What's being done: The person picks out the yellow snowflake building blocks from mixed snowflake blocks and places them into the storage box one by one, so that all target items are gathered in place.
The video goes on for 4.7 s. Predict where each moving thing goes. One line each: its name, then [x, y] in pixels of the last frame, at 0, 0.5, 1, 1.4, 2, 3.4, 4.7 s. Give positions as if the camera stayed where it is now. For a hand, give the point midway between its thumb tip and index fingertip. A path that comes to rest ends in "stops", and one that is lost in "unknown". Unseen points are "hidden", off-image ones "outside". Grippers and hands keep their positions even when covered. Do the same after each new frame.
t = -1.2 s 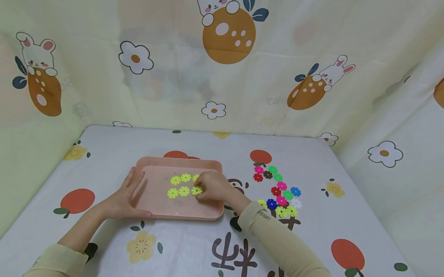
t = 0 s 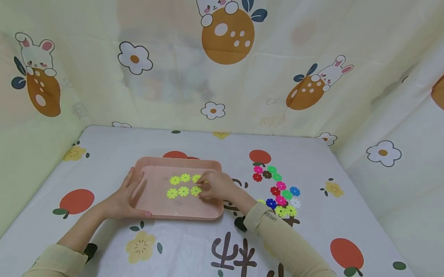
right hand: [206, 190] [214, 186] [228, 183] [241, 185] [254, 190] [264, 202] [264, 201]

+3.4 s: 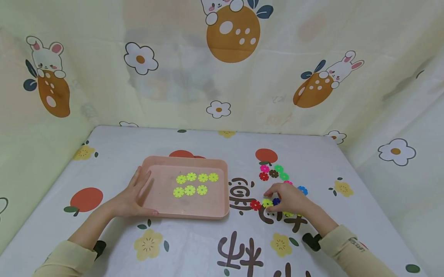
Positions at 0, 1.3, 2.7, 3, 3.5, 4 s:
yellow snowflake block: [267, 203] [266, 201] [231, 183] [222, 182] [215, 184] [214, 187]
right hand: [270, 202] [270, 201] [236, 184] [227, 182] [221, 184] [219, 187]

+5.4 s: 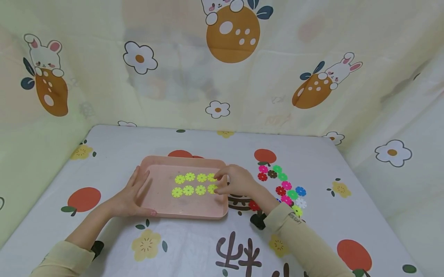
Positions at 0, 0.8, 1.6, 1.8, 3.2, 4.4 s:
right hand: [222, 184] [239, 184] [261, 188] [267, 190] [288, 210] [289, 211]

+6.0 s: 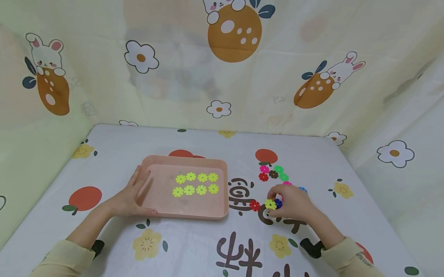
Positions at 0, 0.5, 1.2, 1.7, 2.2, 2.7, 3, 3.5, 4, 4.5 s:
yellow snowflake block: [271, 205] [250, 198] [222, 193] [203, 196] [191, 199] [184, 204] stops
right hand: [274, 204] [254, 198] [227, 194] [209, 195] [197, 199] [190, 204] [190, 204] [191, 203] [197, 202] [209, 197]

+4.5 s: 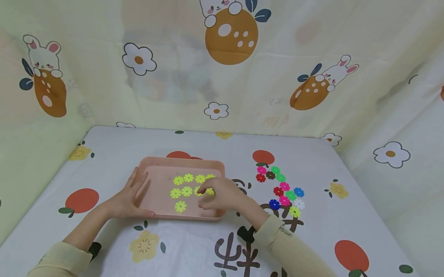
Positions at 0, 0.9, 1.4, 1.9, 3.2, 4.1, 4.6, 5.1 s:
right hand: [206, 198] [238, 191] [258, 192] [278, 196] [298, 210] stops

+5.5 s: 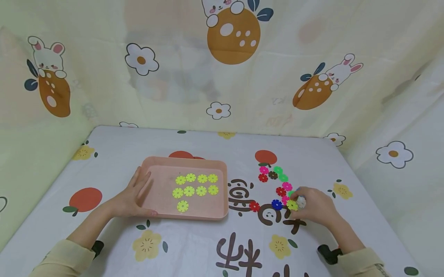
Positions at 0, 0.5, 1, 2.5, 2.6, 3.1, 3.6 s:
yellow snowflake block: [292, 205] [278, 199] [258, 191] [202, 198] [199, 199] [196, 204] [196, 204]
right hand: [295, 205] [283, 199] [262, 190] [208, 197] [206, 199] [202, 203] [203, 204]

